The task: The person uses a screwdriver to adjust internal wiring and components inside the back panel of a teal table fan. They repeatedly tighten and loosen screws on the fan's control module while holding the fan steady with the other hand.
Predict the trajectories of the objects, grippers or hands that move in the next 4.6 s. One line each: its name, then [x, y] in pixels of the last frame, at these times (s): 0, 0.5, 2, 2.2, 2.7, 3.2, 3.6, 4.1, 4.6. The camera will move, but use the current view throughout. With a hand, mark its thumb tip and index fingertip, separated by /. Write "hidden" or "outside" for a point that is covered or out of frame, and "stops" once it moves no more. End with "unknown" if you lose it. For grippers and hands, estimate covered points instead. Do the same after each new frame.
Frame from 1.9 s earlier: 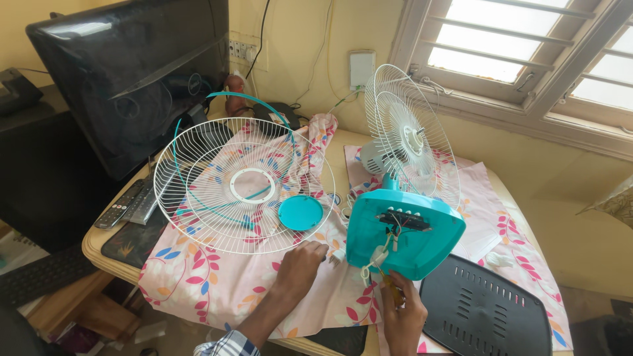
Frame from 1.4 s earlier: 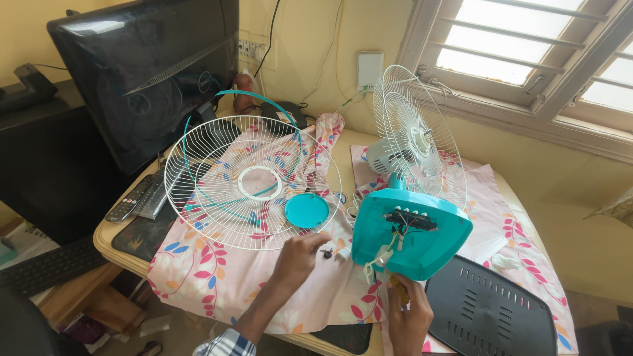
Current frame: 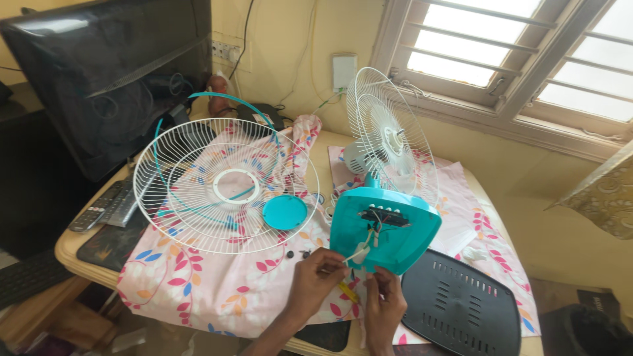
white cylindrical capacitor: [361, 253] [362, 248] [373, 248] [374, 244] [372, 244] [374, 241] stops
left hand: [346, 272]/[342, 262] [372, 265]/[366, 264] [376, 258]/[369, 241] [377, 255]/[368, 237] [375, 255]/[371, 236] [375, 251]/[369, 234] [381, 248]/[371, 231] stops
right hand: [370, 277]/[375, 269] [372, 276]/[373, 267] [383, 277]/[382, 275] [383, 277]/[382, 276] [383, 276]/[382, 276] [381, 277]/[382, 276] [381, 277]/[381, 277] [384, 277]/[383, 276] [391, 256]/[391, 252]

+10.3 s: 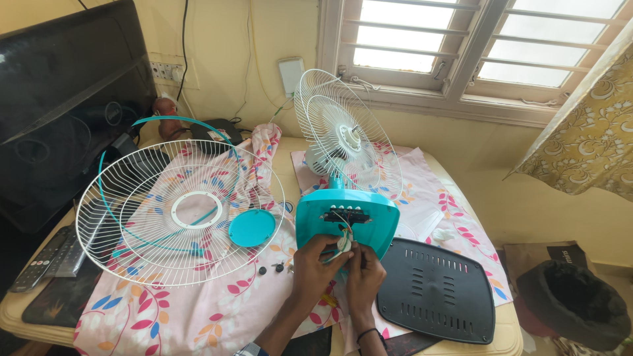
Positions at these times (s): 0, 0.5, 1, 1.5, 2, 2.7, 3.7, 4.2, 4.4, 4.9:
teal table fan: [346, 196] [346, 196] [346, 196] [346, 196] [346, 196] [347, 195] [350, 196] [337, 185] [339, 189] [341, 192]
yellow screwdriver: [327, 299] [327, 299] [327, 299] [327, 299] [337, 292] [349, 283] [379, 273] [378, 269] [376, 267] [371, 274]
white cylindrical capacitor: [344, 243] [345, 242] [344, 243] [342, 244] [341, 247] [343, 243] [343, 243] [330, 225] [333, 230] [337, 239]
left hand: [350, 254]/[339, 240] [349, 254]/[339, 238] [349, 253]/[338, 238] [346, 254]/[336, 236] [342, 257]/[330, 232] [339, 243]/[279, 204] [342, 244]/[308, 193] [326, 222]/[303, 192] [328, 226]/[301, 191] [332, 236]/[305, 211]
right hand: [355, 246]/[351, 247] [356, 252]/[360, 244] [354, 250]/[355, 245] [361, 255]/[362, 252] [329, 293]/[331, 286] [353, 288]/[354, 281] [385, 283]/[383, 271] [379, 278]/[385, 268] [375, 277]/[384, 266] [368, 280]/[376, 274]

